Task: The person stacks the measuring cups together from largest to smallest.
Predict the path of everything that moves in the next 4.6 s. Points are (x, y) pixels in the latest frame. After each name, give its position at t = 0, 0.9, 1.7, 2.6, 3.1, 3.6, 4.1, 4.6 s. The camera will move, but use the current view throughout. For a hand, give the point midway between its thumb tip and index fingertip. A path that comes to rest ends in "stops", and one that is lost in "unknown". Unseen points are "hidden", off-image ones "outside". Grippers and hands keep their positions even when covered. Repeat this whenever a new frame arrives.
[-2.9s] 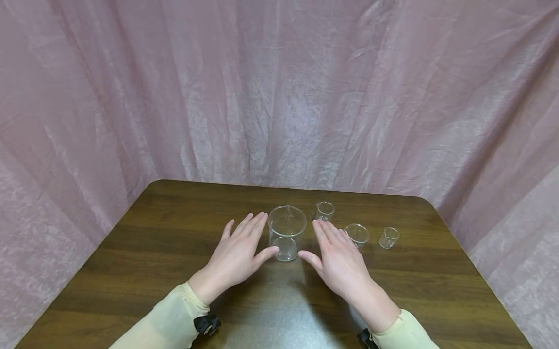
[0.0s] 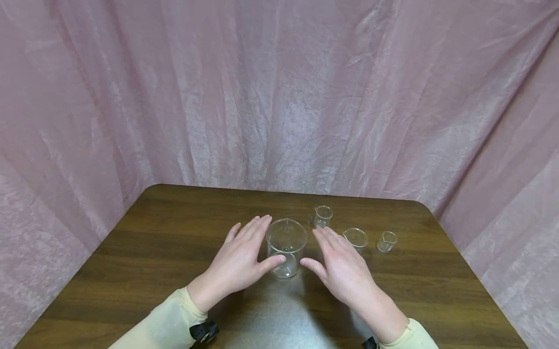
right hand: (305, 244) (340, 235) (351, 234) (351, 237) stops

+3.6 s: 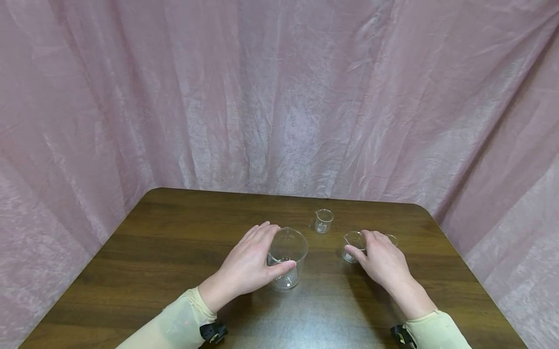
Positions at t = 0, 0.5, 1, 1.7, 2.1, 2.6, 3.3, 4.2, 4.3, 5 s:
medium clear glass beaker: (354, 246) (354, 247) (356, 247) (354, 246) (349, 245) (346, 244) (341, 240) (333, 235) (333, 235) (322, 231)
right hand: (352, 240) (351, 240) (353, 243) (350, 241) (345, 239) (342, 237) (338, 233) (330, 228) (329, 227) (319, 225)

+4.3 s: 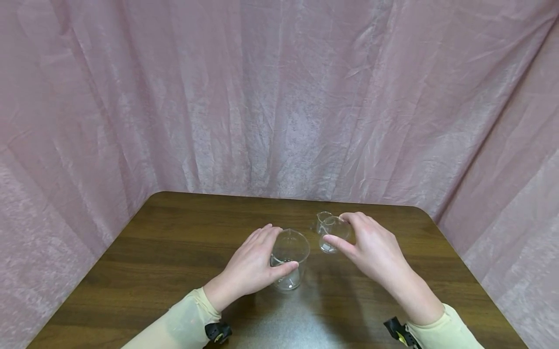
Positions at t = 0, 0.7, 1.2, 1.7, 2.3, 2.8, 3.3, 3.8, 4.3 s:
medium clear glass beaker: (334, 235) (323, 231) (314, 232) (305, 233) (299, 239) (296, 243) (295, 245) stops
right hand: (330, 228) (320, 226) (310, 225) (301, 227) (294, 233) (292, 235) stops

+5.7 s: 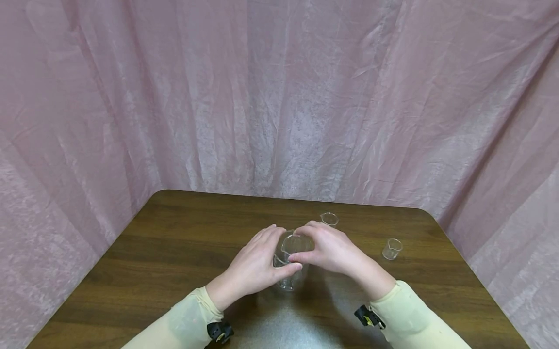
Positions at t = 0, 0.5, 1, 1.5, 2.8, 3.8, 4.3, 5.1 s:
medium clear glass beaker: (295, 252) (294, 255) (292, 258) (291, 260) (290, 263) stops
right hand: (290, 245) (289, 248) (289, 251) (288, 253) (289, 256) (290, 257) (290, 257) (289, 246)

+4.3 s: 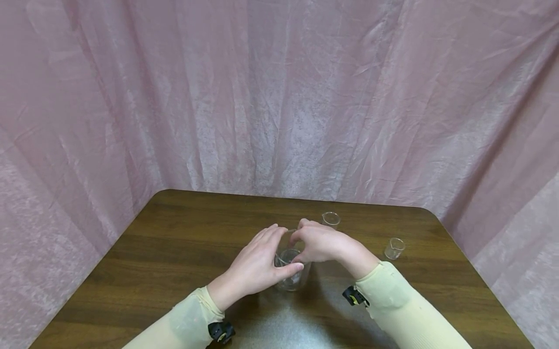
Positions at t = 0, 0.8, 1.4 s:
right hand: (291, 257) (290, 246) (294, 234)

